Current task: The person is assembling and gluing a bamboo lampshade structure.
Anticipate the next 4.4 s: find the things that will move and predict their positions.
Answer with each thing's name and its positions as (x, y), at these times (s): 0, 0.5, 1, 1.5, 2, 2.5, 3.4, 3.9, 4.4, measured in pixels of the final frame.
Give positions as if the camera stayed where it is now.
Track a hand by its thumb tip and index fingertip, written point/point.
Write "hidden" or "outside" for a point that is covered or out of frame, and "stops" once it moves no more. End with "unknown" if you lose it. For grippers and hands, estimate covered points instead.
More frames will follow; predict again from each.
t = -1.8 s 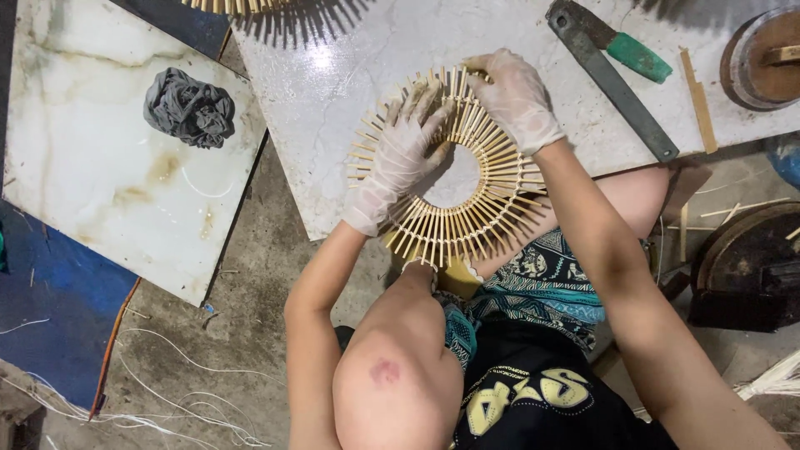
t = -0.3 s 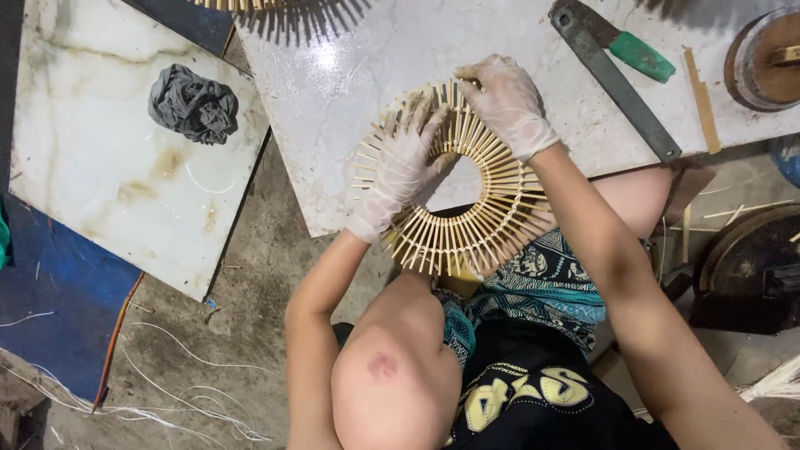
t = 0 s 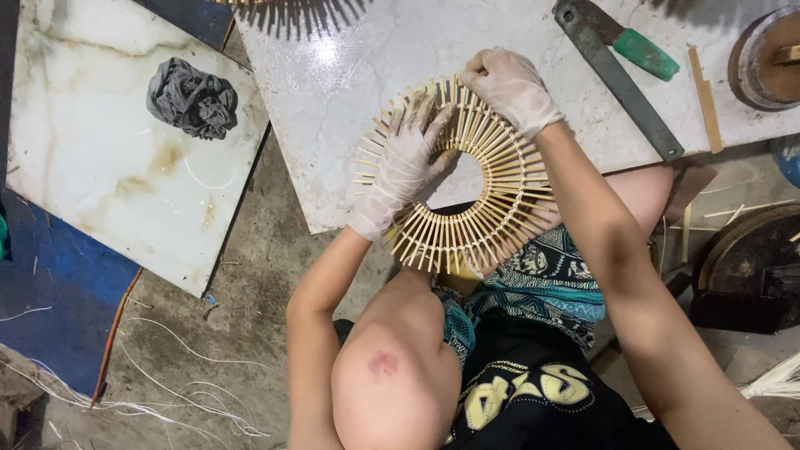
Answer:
right hand: (465, 76)/(471, 74) (452, 77)/(455, 81) (448, 77)/(457, 80) (456, 79)/(459, 81) (454, 79)/(463, 81) (457, 74)/(469, 73) (456, 71)/(454, 56) (457, 75)/(444, 71) (455, 85)/(453, 74)

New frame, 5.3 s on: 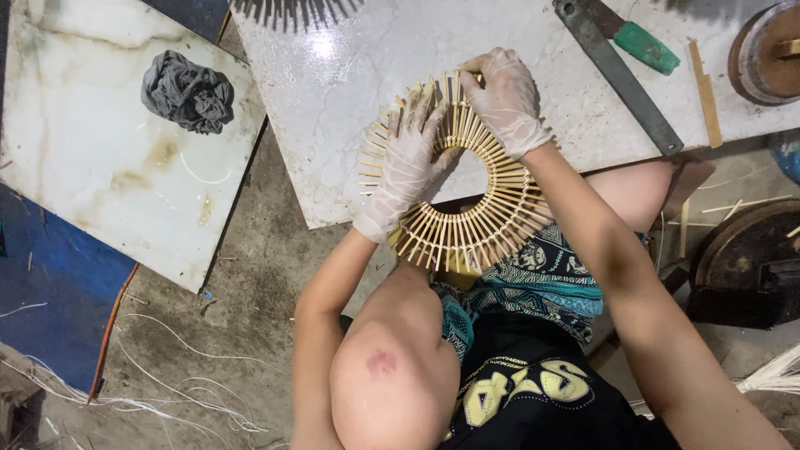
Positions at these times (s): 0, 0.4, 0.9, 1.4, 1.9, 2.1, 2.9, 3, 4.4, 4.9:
spoked bamboo ring: (456, 172) (455, 172) (454, 170) (456, 167) (454, 165) (453, 164) (487, 184) (486, 180) (408, 162) (400, 183)
left hand: (453, 153)/(442, 99) (458, 153)/(455, 98) (460, 151)/(462, 102) (462, 150)/(462, 99) (464, 150)/(467, 95) (464, 147)/(467, 95) (481, 212)/(482, 176) (467, 205)/(472, 169) (449, 173)/(435, 114) (429, 257)/(407, 171)
right hand: (462, 76)/(465, 69) (478, 85)/(479, 64) (496, 81)/(498, 63) (507, 88)/(505, 75) (512, 91)/(517, 76) (512, 89)/(514, 75) (608, 75)/(608, 51) (617, 83)/(615, 58) (470, 217)/(458, 216) (460, 210)/(439, 211)

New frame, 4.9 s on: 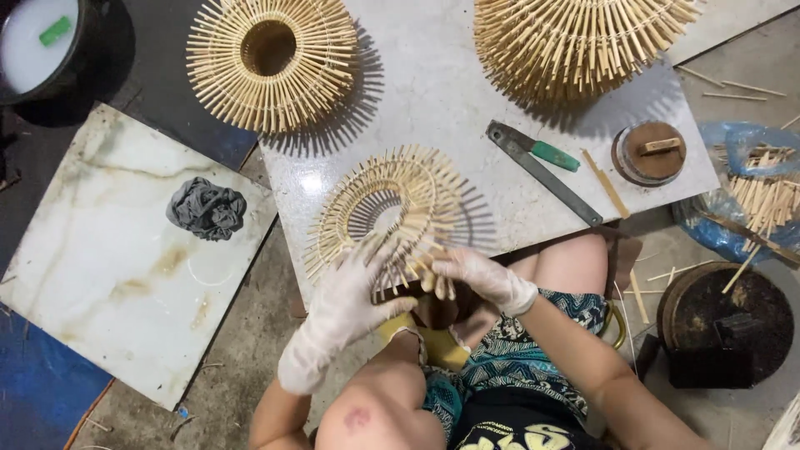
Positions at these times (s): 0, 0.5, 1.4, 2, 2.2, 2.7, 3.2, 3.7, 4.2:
spoked bamboo ring: (385, 222) (334, 191) (407, 177) (566, 39) outside outside outside outside hidden
spoked bamboo ring: (270, 49) (270, 49) (270, 49) (270, 49) (270, 49) (270, 49) (256, 48) (348, 105) (391, 228)
left hand: (412, 303)/(389, 231) (283, 226)/(292, 205) (313, 208)/(336, 201) (392, 13)/(428, 19) outside outside (314, 63)/(276, 40) (336, 140)/(334, 101) (305, 218)/(303, 209)
right hand: (435, 266)/(419, 272) (462, 197)/(455, 180) (502, 164)/(488, 166) (700, 44)/(702, 27) outside outside (571, 195)/(567, 180) (461, 253)/(452, 252) (450, 322)/(449, 319)

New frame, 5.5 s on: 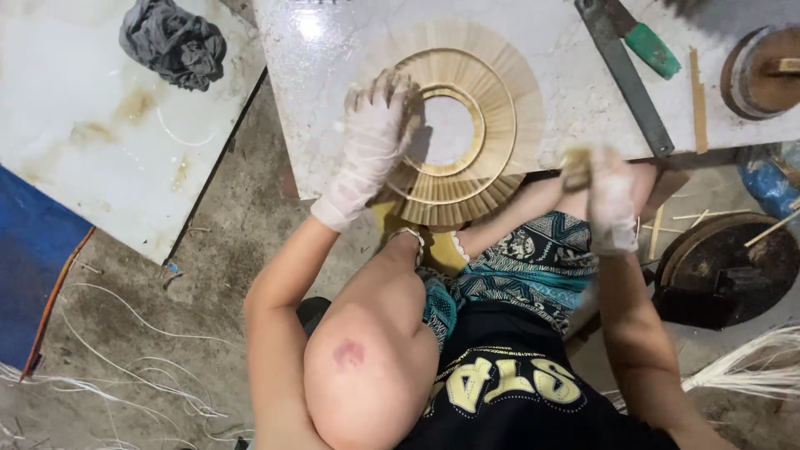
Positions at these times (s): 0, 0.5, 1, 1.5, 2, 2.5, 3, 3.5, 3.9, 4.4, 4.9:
spoked bamboo ring: (442, 127) (441, 120) (449, 124) (447, 127) (449, 129) (441, 129) (451, 150) (452, 149) (449, 148) (447, 156) (447, 158)
left hand: (422, 123)/(410, 76) (473, 170)/(457, 84) (379, 75)/(372, 38) (475, 164)/(459, 90) (457, 231)/(467, 174) (324, 173)/(334, 162) (438, 135)/(424, 72) (445, 120)/(429, 62) (452, 119)/(438, 58) (436, 139)/(419, 81) (449, 133)/(437, 72)
right hand: (577, 144)/(560, 145) (493, 196)/(481, 212) (508, 210)/(491, 226) (477, 218)/(461, 227) (504, 202)/(473, 203) (532, 60)/(540, 36) (458, 46)/(458, 30) (434, 50)/(433, 38) (450, 42)/(448, 34) (475, 52)/(475, 33) (453, 59)/(451, 46)

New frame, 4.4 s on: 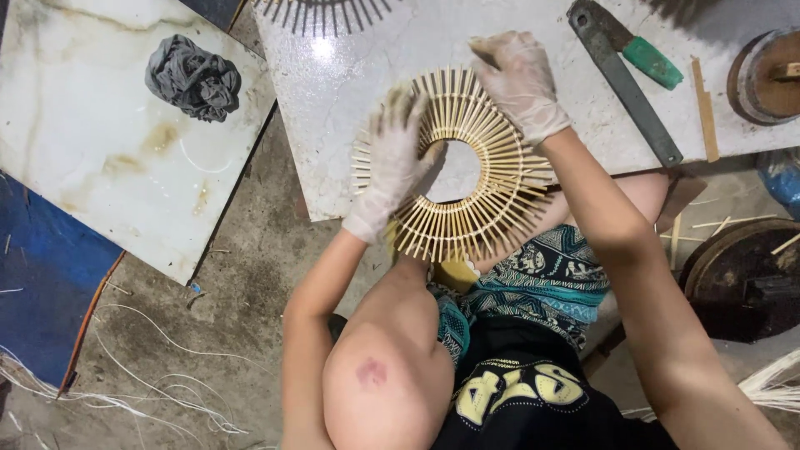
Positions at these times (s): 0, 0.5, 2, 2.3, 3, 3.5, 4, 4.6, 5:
left hand: (441, 149)/(421, 94) (454, 143)/(439, 85) (458, 142)/(460, 94) (455, 143)/(443, 93) (460, 146)/(458, 103) (453, 144)/(439, 98) (452, 142)/(426, 91) (450, 144)/(421, 93) (461, 143)/(461, 97)
right hand: (476, 63)/(476, 44) (454, 71)/(452, 58) (478, 68)/(472, 56) (448, 66)/(446, 56) (477, 75)/(477, 57) (437, 75)/(434, 65) (427, 73)/(428, 64) (426, 75)/(424, 65) (474, 75)/(470, 57)

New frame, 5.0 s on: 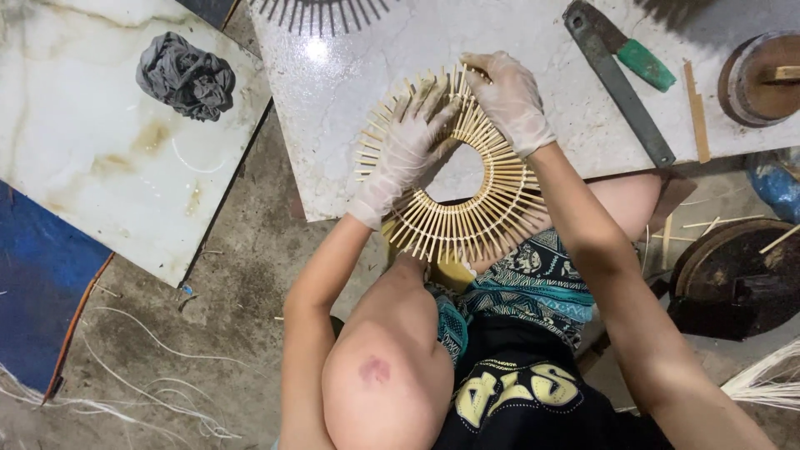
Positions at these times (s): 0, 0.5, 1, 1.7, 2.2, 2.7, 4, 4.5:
left hand: (455, 144)/(455, 99) (458, 145)/(451, 98) (456, 144)/(442, 97) (451, 141)/(430, 96) (448, 145)/(420, 96) (445, 142)/(418, 97) (454, 143)/(443, 99) (452, 147)/(435, 96)
right hand: (468, 76)/(464, 58) (453, 71)/(452, 63) (443, 75)/(438, 66) (432, 70)/(424, 65) (422, 77)/(419, 68) (414, 80)/(412, 73) (443, 63)/(451, 64) (437, 65)/(438, 54)

